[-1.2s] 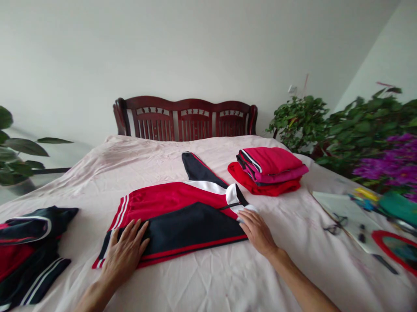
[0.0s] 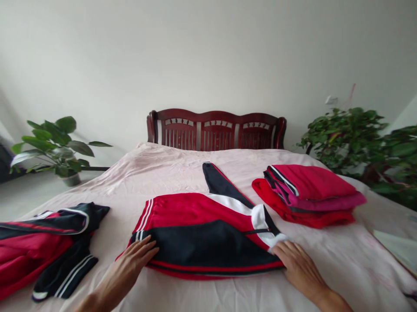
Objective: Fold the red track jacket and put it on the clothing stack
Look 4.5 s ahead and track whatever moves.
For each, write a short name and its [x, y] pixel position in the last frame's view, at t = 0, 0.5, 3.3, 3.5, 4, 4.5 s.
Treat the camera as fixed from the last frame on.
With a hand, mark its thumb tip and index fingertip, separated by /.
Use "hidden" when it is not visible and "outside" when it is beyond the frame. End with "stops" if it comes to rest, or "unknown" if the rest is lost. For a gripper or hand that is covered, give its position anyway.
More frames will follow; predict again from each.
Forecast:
red and navy track jacket with white collar: [205, 236] [210, 257] [212, 254] [212, 258] [216, 266] [213, 270]
left hand: [138, 261]/[160, 251] [156, 276]/[170, 253] [209, 246]/[211, 243] [201, 215]/[211, 226] [199, 208]/[200, 197] [161, 244]/[163, 238]
right hand: [294, 263]/[274, 255] [290, 277]/[270, 261] unknown

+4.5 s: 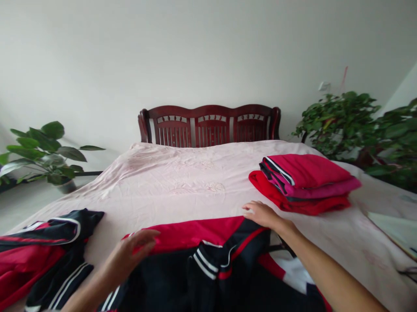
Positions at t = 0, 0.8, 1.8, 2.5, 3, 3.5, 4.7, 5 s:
red and navy track jacket with white collar: [212, 267] [204, 247] [204, 243] [207, 244] [200, 241] [202, 245] [196, 243] [191, 244]
left hand: [156, 246]/[160, 239] [143, 216]/[139, 207] [177, 231]/[183, 229] [146, 212]/[143, 215] [129, 213]/[124, 210] [127, 232]/[132, 222] [135, 220]/[131, 224] [136, 209]/[135, 203]
right hand: [244, 214]/[241, 210] [245, 196]/[244, 196] [262, 207]/[251, 199] [255, 210]/[243, 205] [244, 196]/[243, 198] [241, 198]/[242, 201] [249, 201]/[252, 204] [236, 199]/[238, 194]

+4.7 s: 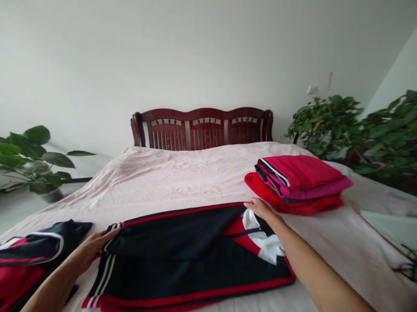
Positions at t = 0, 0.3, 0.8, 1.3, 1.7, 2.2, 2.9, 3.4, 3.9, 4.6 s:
left hand: [126, 229]/[122, 233] [127, 217]/[126, 211] [153, 241]/[152, 226] [154, 241]/[153, 226] [154, 240]/[154, 226] [144, 242]/[154, 232] [122, 254]/[120, 235] [118, 236]/[125, 231] [121, 233]/[122, 228] [150, 236]/[153, 223]
right hand: [246, 204]/[248, 206] [233, 202]/[235, 197] [232, 217]/[232, 206] [273, 243]/[271, 236] [229, 241]/[227, 223] [193, 255]/[193, 237] [212, 245]/[201, 235] [217, 246]/[201, 239] [215, 241]/[199, 233] [196, 234]/[195, 219]

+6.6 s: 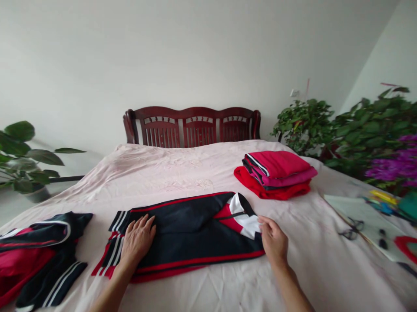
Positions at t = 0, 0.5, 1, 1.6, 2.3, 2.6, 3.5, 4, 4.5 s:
left hand: [154, 225]/[155, 217] [114, 239]/[112, 241] [124, 240]/[114, 246] [108, 242]/[100, 243] [140, 240]/[137, 226] [137, 240]/[136, 229] [153, 225]/[152, 214] stops
right hand: [263, 224]/[258, 218] [259, 234]/[256, 232] [248, 238]/[251, 240] [250, 233]/[254, 239] [206, 219]/[201, 219] [209, 223]/[204, 224] [215, 204]/[220, 195] [190, 226]/[192, 212] [194, 224]/[196, 210]

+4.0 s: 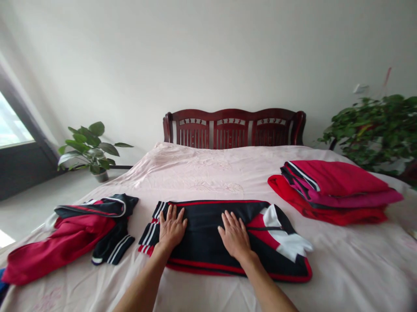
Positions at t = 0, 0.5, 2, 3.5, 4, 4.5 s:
red and navy track jacket with white collar: [215, 237] [215, 237] [219, 235] [249, 238] stops
right hand: [219, 228]/[221, 215] [223, 227]/[225, 214] [217, 224]/[211, 213] [250, 224]/[248, 212] [215, 198]/[219, 195] [213, 198]/[214, 198]

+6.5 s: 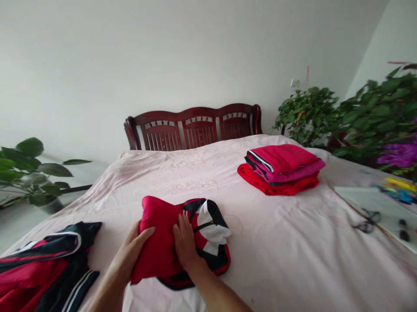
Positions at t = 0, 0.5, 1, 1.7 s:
red and navy track jacket with white collar: [181, 239] [212, 229] [215, 230] [220, 231]
left hand: [156, 223]/[155, 216] [225, 229]/[224, 215] unknown

